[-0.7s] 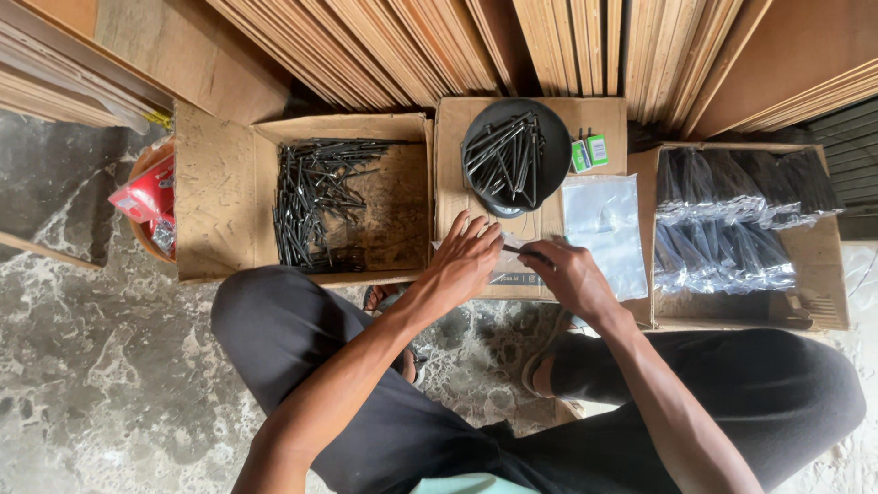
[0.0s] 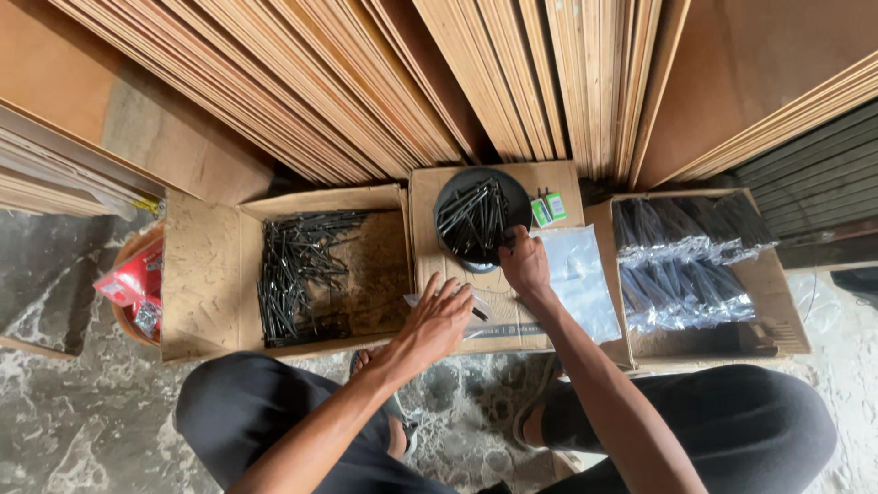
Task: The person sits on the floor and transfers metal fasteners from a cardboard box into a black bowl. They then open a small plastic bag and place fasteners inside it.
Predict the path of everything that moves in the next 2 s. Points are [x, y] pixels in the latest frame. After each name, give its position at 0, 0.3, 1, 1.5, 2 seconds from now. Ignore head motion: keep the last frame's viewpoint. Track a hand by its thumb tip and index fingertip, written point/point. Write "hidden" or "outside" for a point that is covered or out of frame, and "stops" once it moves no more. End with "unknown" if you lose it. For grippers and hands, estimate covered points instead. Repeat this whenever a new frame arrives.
long black metal fastener: hidden [523, 221] [490, 303] hidden hidden
left hand: [454, 330]/[468, 302] [462, 331]/[473, 300] [468, 326]/[469, 291] [475, 319]/[474, 286] [469, 315]/[471, 284]
right hand: [503, 248]/[511, 237] [549, 217]/[546, 219] [502, 306]/[499, 303] [497, 300]/[495, 300] [494, 258]/[502, 247]

